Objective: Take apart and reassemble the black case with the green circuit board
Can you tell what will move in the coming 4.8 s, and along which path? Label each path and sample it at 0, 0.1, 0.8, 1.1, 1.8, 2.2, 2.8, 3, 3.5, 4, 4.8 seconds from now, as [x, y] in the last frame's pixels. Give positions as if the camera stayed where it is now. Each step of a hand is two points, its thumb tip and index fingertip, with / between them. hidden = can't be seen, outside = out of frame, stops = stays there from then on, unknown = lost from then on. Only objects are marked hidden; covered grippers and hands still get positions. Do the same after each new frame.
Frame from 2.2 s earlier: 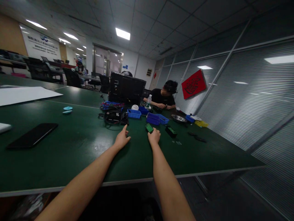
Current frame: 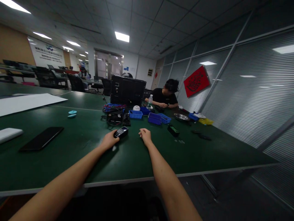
black plastic case: [121, 133] [113, 132] [78, 127] [107, 131] [132, 134] [136, 128] [152, 128] [153, 121] [140, 129] [140, 131] [139, 134]
left hand: [118, 138]/[117, 131] [111, 137]/[109, 130] [81, 131]/[74, 128] [108, 136]/[104, 131] [127, 141]/[130, 131] [122, 138]/[125, 131] stops
right hand: [141, 130]/[140, 130] [141, 130]/[140, 130] [140, 131]/[139, 131] [140, 131]/[138, 131] [138, 129]/[137, 128] [131, 135]/[133, 128] [152, 131]/[157, 127] [152, 125]/[157, 121] [141, 133]/[144, 128] unknown

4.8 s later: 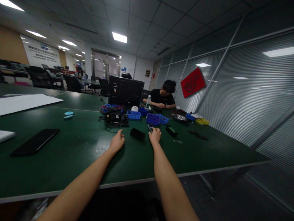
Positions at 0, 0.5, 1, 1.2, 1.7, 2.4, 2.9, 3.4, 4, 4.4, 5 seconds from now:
black plastic case: [137, 134] [137, 134] [137, 134] [137, 134] [134, 135] [132, 138] [132, 137] [132, 138] [132, 138] [148, 131] [144, 130]
green circuit board: [151, 130] [152, 129] [147, 131] [148, 131] [148, 131] [146, 131] [135, 126] [132, 132] [132, 135] [149, 129] hidden
left hand: [123, 139]/[122, 130] [123, 138]/[122, 130] [123, 138]/[122, 130] [123, 138]/[122, 130] [125, 139]/[124, 130] [128, 141]/[126, 129] stops
right hand: [150, 132]/[152, 128] [152, 130]/[154, 129] [153, 128]/[153, 131] [152, 127]/[154, 127] [134, 137]/[135, 132] [148, 134]/[150, 130] [139, 131]/[139, 126] [136, 136]/[136, 130] [135, 140]/[134, 132] [149, 130]/[152, 130] [145, 133]/[148, 129]

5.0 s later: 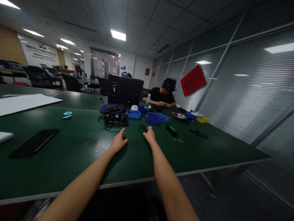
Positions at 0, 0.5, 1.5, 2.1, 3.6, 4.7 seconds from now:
black plastic case: [144, 130] [147, 128] [141, 130] [128, 132] [94, 131] [150, 127]
left hand: [127, 140]/[125, 129] [127, 140]/[125, 129] [128, 140]/[125, 129] [131, 137]/[125, 131] [96, 136]/[90, 133] [121, 138]/[123, 130]
right hand: [145, 133]/[148, 128] [147, 132]/[151, 129] [138, 132]/[143, 128] [140, 128]/[138, 132] [139, 131]/[138, 135] [149, 131]/[153, 128]

